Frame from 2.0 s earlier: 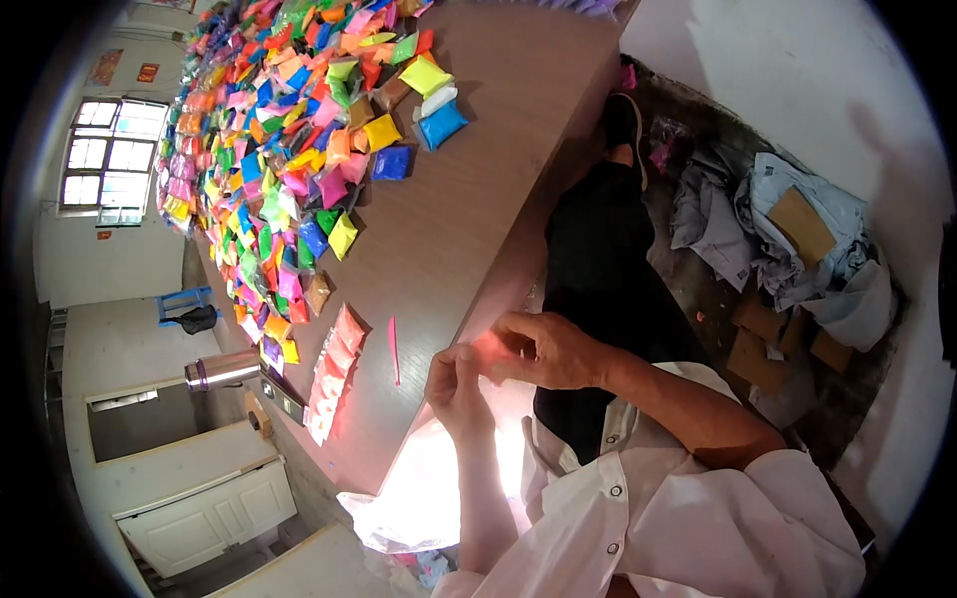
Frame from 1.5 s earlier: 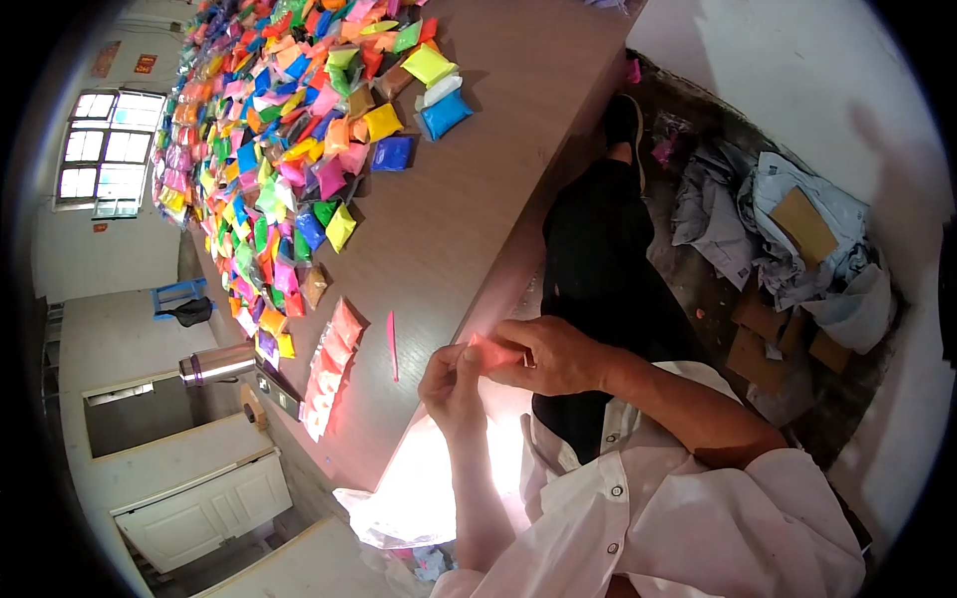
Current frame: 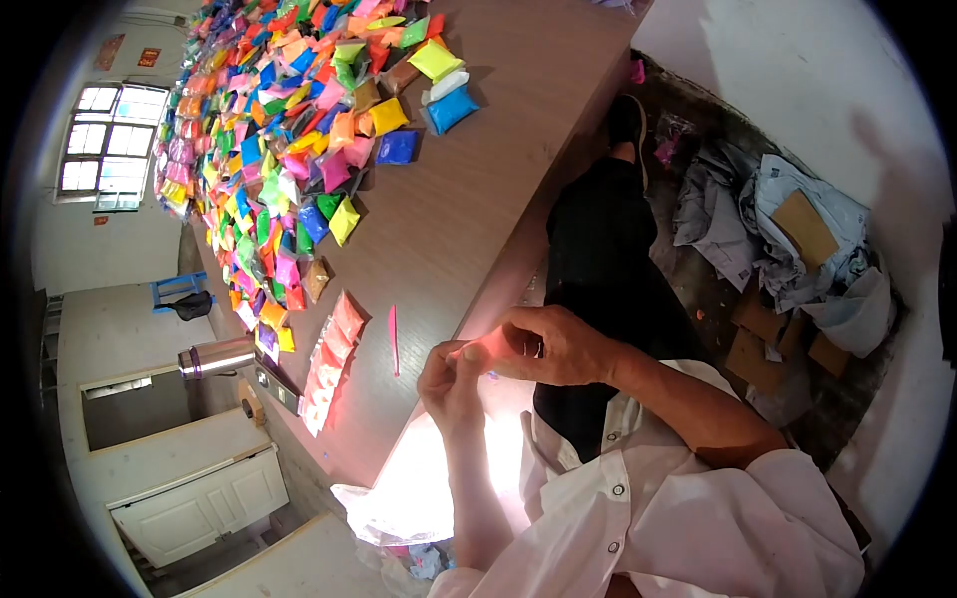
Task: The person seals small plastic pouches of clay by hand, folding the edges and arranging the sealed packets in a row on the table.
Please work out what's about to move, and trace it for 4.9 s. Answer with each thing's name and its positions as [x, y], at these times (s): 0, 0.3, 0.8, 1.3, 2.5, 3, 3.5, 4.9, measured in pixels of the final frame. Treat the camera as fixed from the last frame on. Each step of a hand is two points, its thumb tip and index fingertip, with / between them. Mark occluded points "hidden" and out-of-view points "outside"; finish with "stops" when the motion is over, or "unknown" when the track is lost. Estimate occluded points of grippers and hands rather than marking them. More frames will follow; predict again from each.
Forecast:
coral pink clay pouch: [498, 345] [496, 343] [494, 337] [499, 332] [513, 331] stops
pink plastic sculpting knife: [393, 339] [393, 339] [393, 339] [393, 339] [408, 339] [439, 361] hidden hidden
left hand: [473, 345]/[475, 346] [466, 346]/[472, 349] [478, 348]/[483, 353] [471, 352]/[480, 358] [434, 361]/[412, 353] [434, 370]/[431, 367] [479, 356]/[480, 358] [485, 367]/[484, 368]
right hand: [506, 359]/[504, 347] [501, 356]/[517, 348] [498, 348]/[511, 346] [505, 348]/[511, 341] [506, 344]/[501, 328] stops

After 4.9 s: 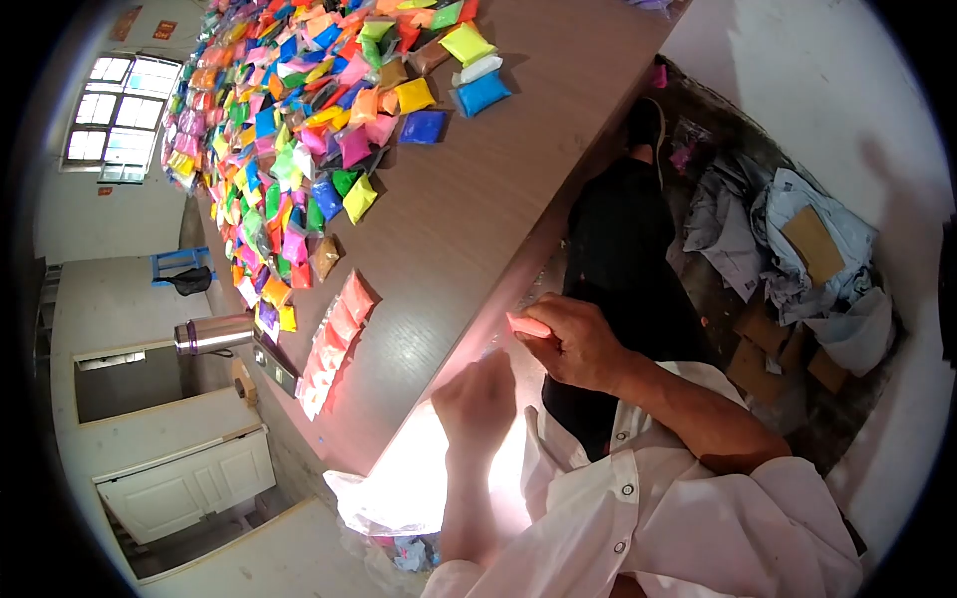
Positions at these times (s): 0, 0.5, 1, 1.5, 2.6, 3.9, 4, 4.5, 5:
coral pink clay pouch: [528, 324] [529, 325] [528, 326] [527, 328] [528, 328] [520, 349] [516, 348] [524, 347] [519, 331]
pink plastic sculpting knife: hidden [509, 340] [512, 334] hidden hidden [476, 337] [477, 338] [500, 344] [493, 340]
left hand: [501, 356]/[501, 357] [503, 350]/[502, 346] [508, 346]/[506, 345] [505, 347]/[505, 348] [502, 345]/[500, 348] [474, 345]/[473, 347] [475, 345]/[475, 345] [491, 350]/[509, 358] [493, 349]/[499, 350]
right hand: [525, 334]/[516, 315] [524, 337]/[515, 316] [523, 339]/[516, 319] [523, 338]/[515, 320] [522, 339]/[516, 321] [523, 348]/[527, 336] [522, 352]/[525, 344] [523, 355]/[515, 348] [526, 336]/[518, 333]

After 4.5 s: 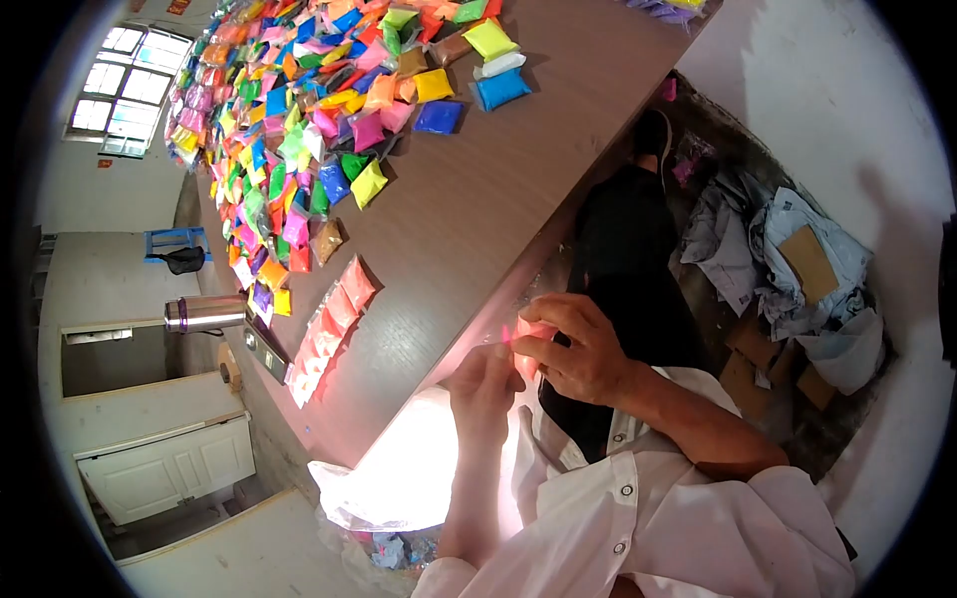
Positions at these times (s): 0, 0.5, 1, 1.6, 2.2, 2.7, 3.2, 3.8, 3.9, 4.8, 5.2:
coral pink clay pouch: [531, 341] [526, 325] [526, 330] [526, 331] [524, 340] [511, 339] [462, 340] [462, 216] [456, 195] [449, 174] [449, 176]
pink plastic sculpting knife: [504, 338] [497, 334] hidden hidden [465, 335] [347, 392] [336, 409] stops
left hand: [495, 343]/[513, 353] [498, 342]/[502, 344] [499, 336]/[497, 339] [503, 334]/[500, 336] [460, 344]/[460, 349] [342, 397]/[341, 395] [385, 376]/[367, 362] [433, 188]/[441, 194] [429, 167]/[444, 174] [445, 169]/[457, 169] [443, 174]/[454, 171]
right hand: [529, 349]/[523, 341] [533, 330]/[524, 327] [534, 336]/[534, 338] [534, 338]/[531, 332] [535, 342]/[521, 331] [516, 325]/[501, 326] [466, 324]/[460, 319] [457, 182]/[458, 183] [455, 163]/[456, 164] stops

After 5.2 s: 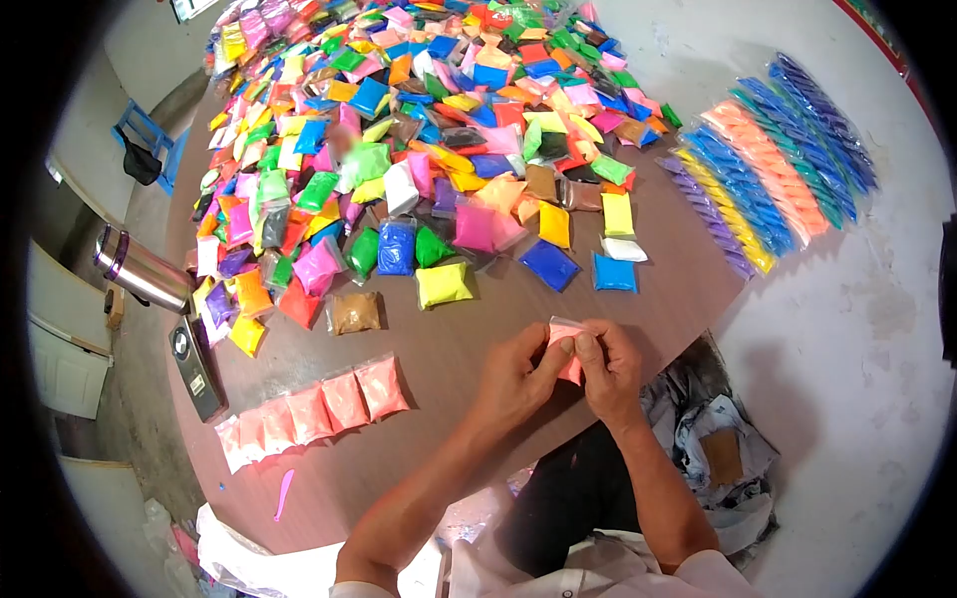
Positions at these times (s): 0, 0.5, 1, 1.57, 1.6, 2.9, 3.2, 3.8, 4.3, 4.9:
coral pink clay pouch: [565, 347] [566, 337] [573, 335] [573, 339] [573, 339] [558, 348] [554, 344] [559, 345] [559, 355] [563, 423]
left hand: [566, 344]/[566, 341] [572, 348]/[566, 340] [578, 353]/[565, 348] [566, 348]/[564, 342] [565, 347]/[562, 343] [552, 328]/[550, 328] [551, 337]/[548, 327] [552, 333]/[551, 325] [550, 334]/[549, 332] [555, 412]/[550, 410]
right hand: [582, 335]/[577, 331] [582, 332]/[578, 326] [593, 329]/[588, 320] [587, 335]/[585, 327] [587, 336]/[585, 327] [565, 348]/[563, 336] [565, 346]/[564, 329] [561, 351]/[560, 329] [563, 354]/[561, 337] [571, 441]/[574, 415]

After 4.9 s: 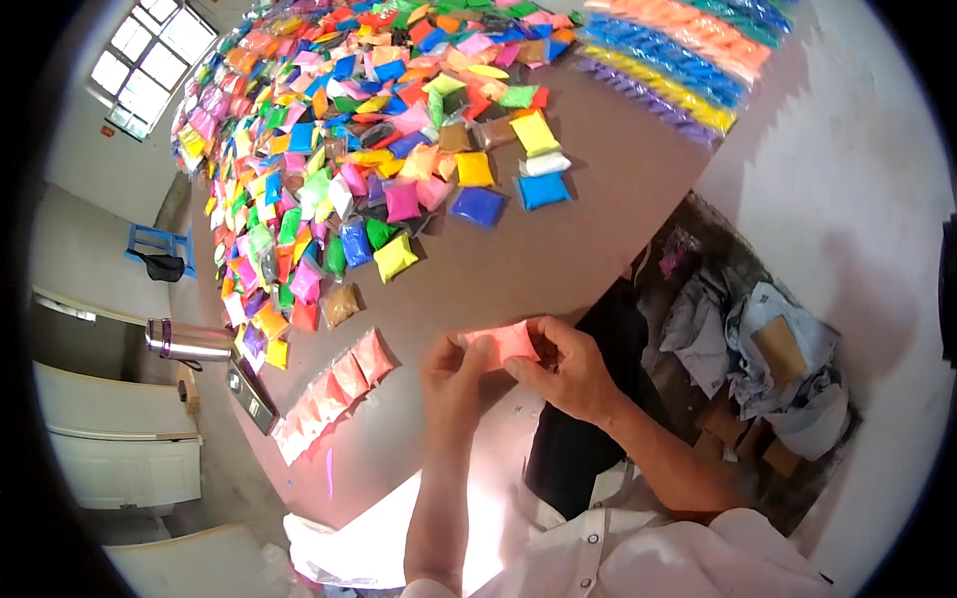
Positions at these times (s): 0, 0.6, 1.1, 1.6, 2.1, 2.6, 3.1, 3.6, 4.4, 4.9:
coral pink clay pouch: [499, 345] [536, 402] [538, 408] [532, 416] [537, 415] [537, 411] [527, 404] [520, 401] stops
pink plastic sculpting knife: [329, 472] [329, 472] [329, 472] [329, 472] [329, 472] [329, 472] [332, 465] [371, 459] [497, 404] [510, 399]
left hand: [485, 336]/[486, 336] [517, 415]/[516, 408] [517, 417]/[517, 412] [506, 417]/[513, 416] [502, 418]/[512, 423] [459, 430]/[464, 432] [345, 476]/[338, 472] [397, 471]/[370, 466] [487, 425]/[492, 414] [501, 408]/[498, 403]
right hand: [511, 362]/[513, 336] [541, 425]/[532, 408] [546, 430]/[543, 421] [541, 436]/[542, 425] [542, 429]/[539, 426] [541, 420]/[555, 424] [527, 410]/[539, 417] [520, 406]/[533, 413] [514, 404]/[523, 410] [516, 402]/[524, 409]

